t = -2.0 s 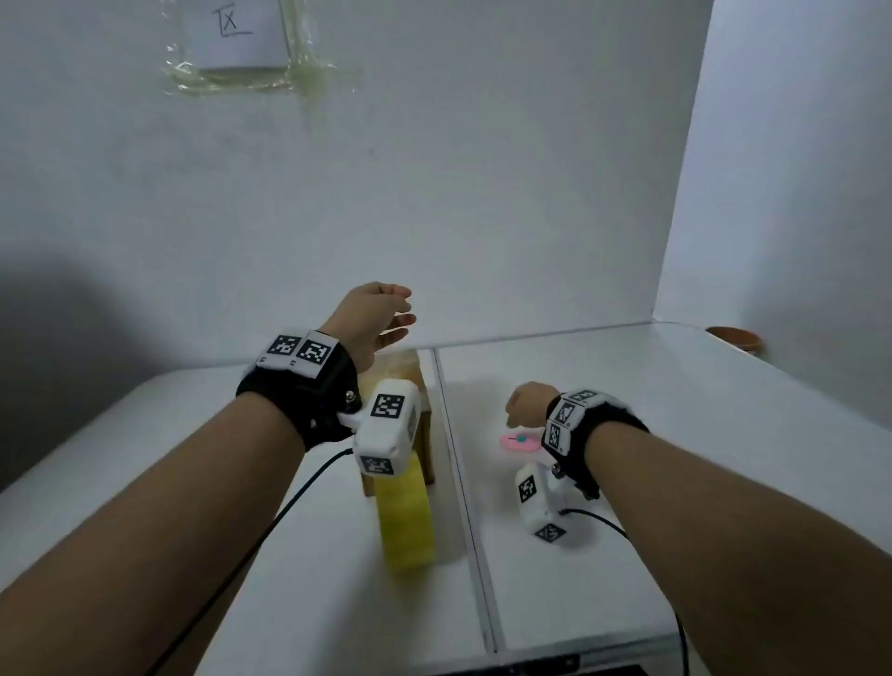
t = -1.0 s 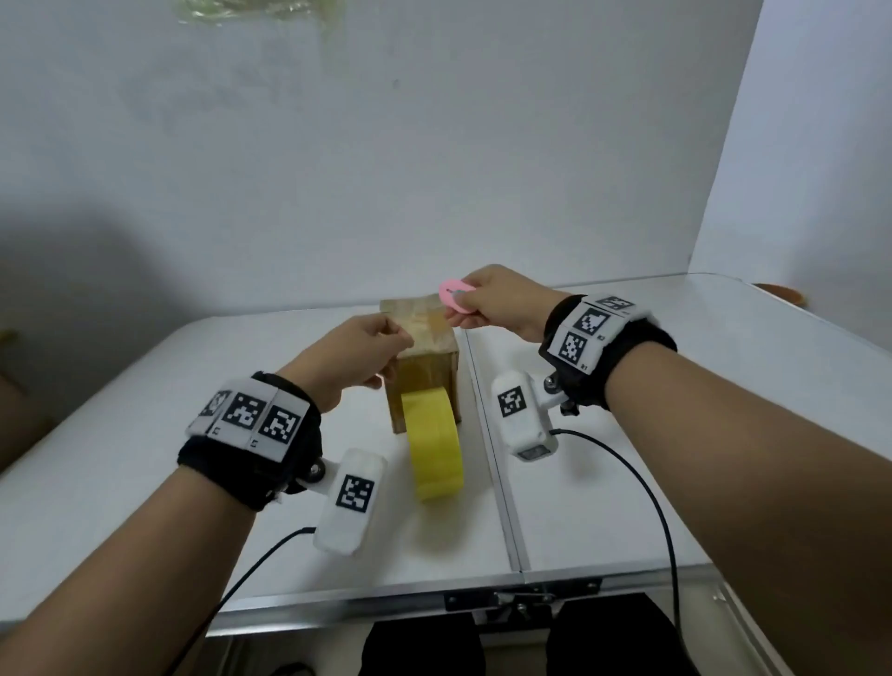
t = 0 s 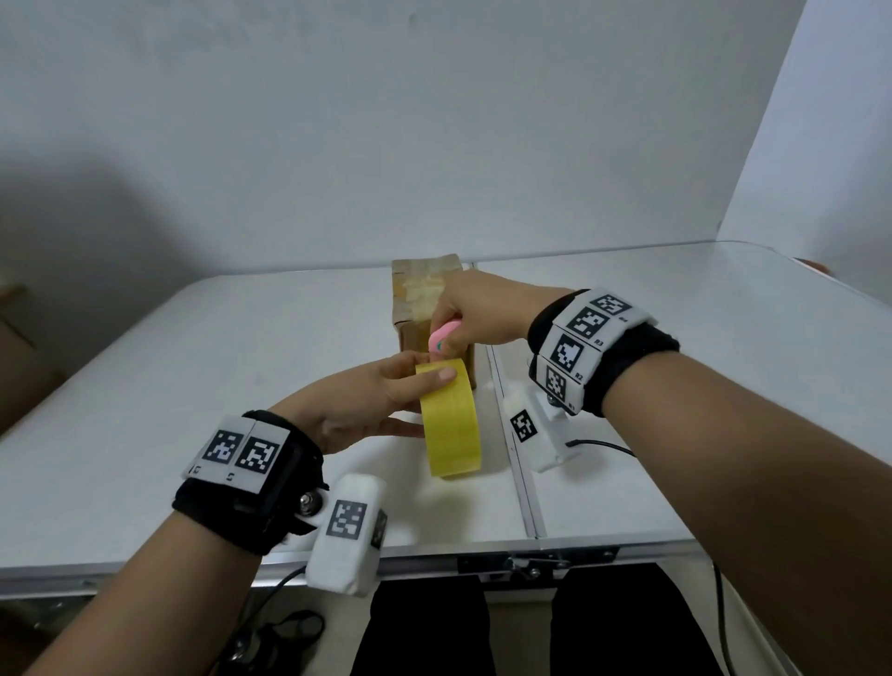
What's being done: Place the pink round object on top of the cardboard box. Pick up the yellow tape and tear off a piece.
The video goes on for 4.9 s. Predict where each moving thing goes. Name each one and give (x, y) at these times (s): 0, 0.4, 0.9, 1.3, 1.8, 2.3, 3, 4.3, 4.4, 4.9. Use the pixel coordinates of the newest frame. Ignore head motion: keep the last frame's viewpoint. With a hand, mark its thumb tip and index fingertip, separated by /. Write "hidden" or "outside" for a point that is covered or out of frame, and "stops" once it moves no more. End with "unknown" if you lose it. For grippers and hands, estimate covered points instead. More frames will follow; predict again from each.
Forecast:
pink round cutter: (445, 336) (439, 344) (439, 348) (437, 347) (443, 346) (451, 362) (415, 270) (418, 276) stops
yellow tape roll: (450, 418) (449, 418) (443, 417) (443, 417) (442, 419) (438, 433) (346, 388) (359, 377) stops
small cardboard box: (425, 307) (425, 307) (425, 307) (425, 307) (425, 307) (425, 307) (425, 307) (425, 307) (429, 325) (428, 326)
left hand: (455, 373)/(462, 365) (452, 373)/(463, 368) (442, 370)/(455, 371) (442, 371)/(455, 372) (443, 375)/(454, 372) (446, 390)/(464, 378) (351, 334)/(364, 330) (423, 298)/(418, 289) (425, 316)/(416, 289) (423, 319)/(416, 290)
right hand: (438, 348)/(436, 344) (433, 353)/(432, 350) (429, 355)/(431, 352) (429, 350)/(439, 354) (444, 354)/(448, 357) (454, 362)/(461, 371) (420, 271)/(416, 281) (439, 349)/(441, 330) (438, 349)/(441, 328) (438, 383)/(444, 352)

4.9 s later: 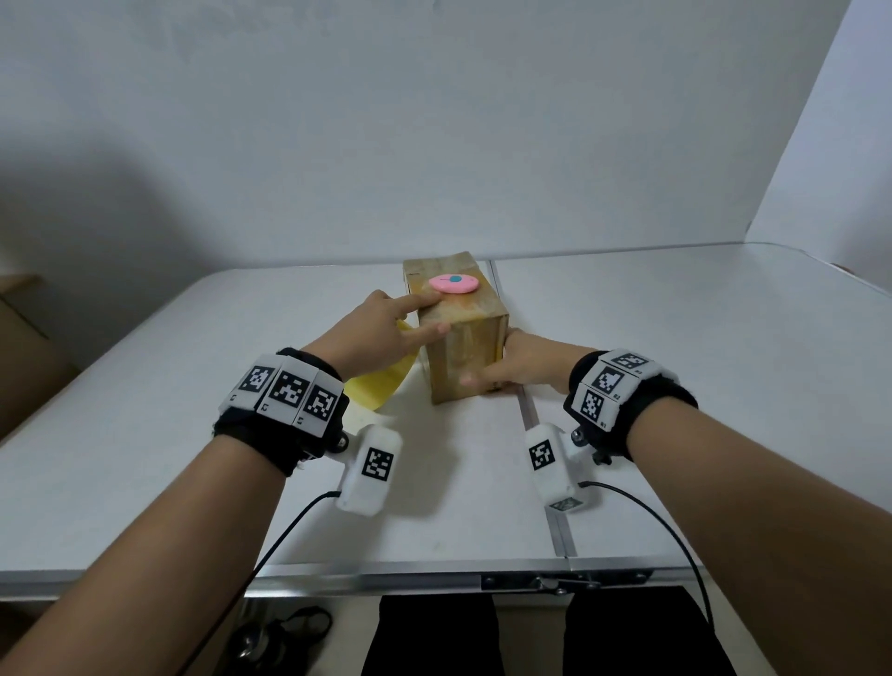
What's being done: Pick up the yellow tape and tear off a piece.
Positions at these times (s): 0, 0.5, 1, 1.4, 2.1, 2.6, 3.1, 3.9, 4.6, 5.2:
yellow tape roll: (381, 379) (380, 384) (383, 384) (381, 383) (384, 390) (394, 403) (539, 371) (555, 367) (558, 365) (584, 391)
small cardboard box: (457, 330) (454, 333) (456, 331) (454, 329) (441, 327) (433, 314) (418, 299) stops
left hand: (447, 321)/(439, 290) (445, 321)/(438, 290) (444, 319)/(438, 290) (440, 320)/(434, 292) (429, 314)/(421, 276) (411, 352)/(430, 308) (542, 319)/(546, 286) (559, 328)/(546, 289) (562, 326)/(552, 311) (577, 331)/(561, 336)
right hand: (459, 387)/(464, 354) (445, 378)/(462, 342) (481, 376)/(481, 338) (468, 367)/(476, 326) (465, 343)/(463, 294) (484, 331)/(443, 276) (556, 291)/(541, 307) (568, 311)/(566, 317) (576, 305)/(577, 311) (583, 305)/(577, 310)

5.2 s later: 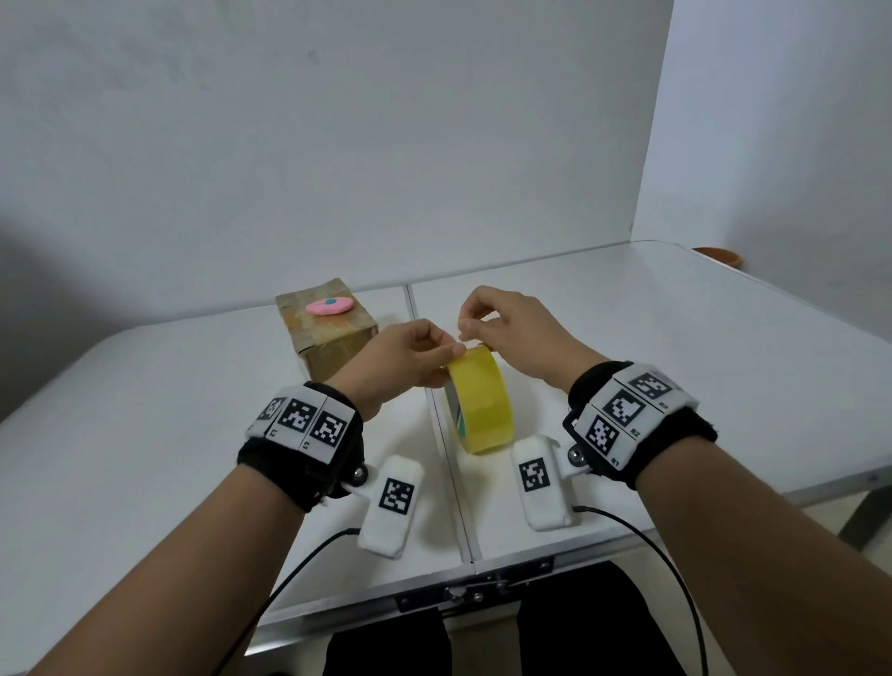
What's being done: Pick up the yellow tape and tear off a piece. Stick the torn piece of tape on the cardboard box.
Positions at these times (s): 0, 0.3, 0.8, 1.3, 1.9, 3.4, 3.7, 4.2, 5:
yellow tape roll: (479, 400) (476, 398) (476, 403) (477, 405) (472, 405) (500, 342) (496, 321) (511, 318) (516, 311)
left hand: (464, 345)/(455, 352) (455, 336)/(447, 323) (452, 344)/(451, 345) (450, 340)/(453, 330) (446, 341)/(451, 343) (442, 325)/(454, 321) (420, 285)/(432, 283) (433, 270)/(446, 265) (239, 340)/(254, 329)
right hand: (466, 321)/(462, 326) (466, 334)/(452, 315) (468, 338)/(462, 333) (468, 339)/(456, 331) (459, 339)/(458, 342) (484, 319)/(491, 308) (494, 314)/(493, 300) (484, 324)/(498, 312) (316, 311)/(326, 308)

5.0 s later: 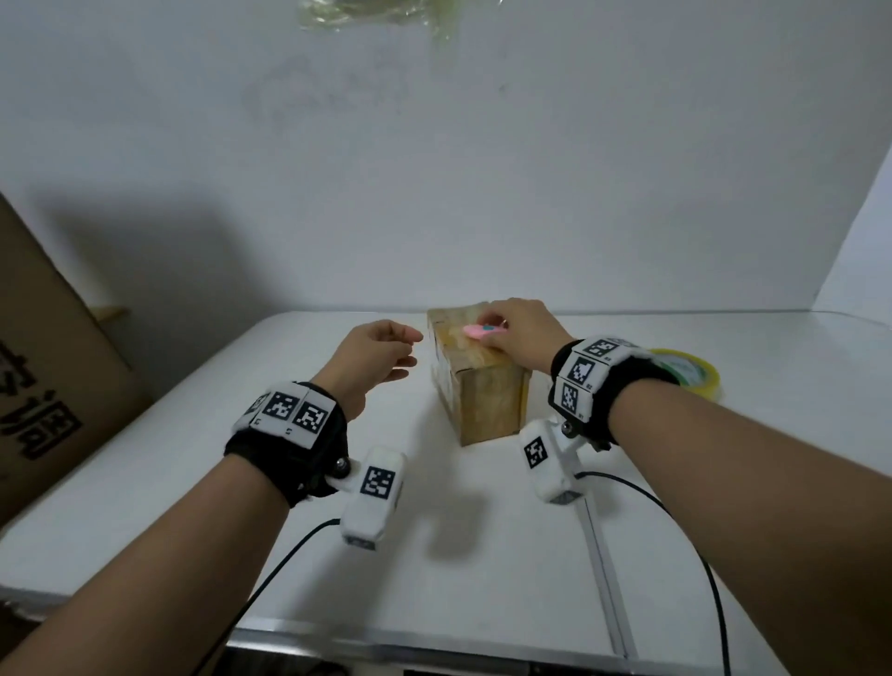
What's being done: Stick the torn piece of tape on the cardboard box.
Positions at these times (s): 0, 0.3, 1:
pink round cutter: (482, 330) (524, 303) (710, 357)
left hand: (404, 348)/(420, 341) (449, 307)/(475, 303) (660, 363)/(649, 335)
right hand: (473, 333)/(479, 331) (511, 304)/(517, 293) (686, 359)/(696, 350)

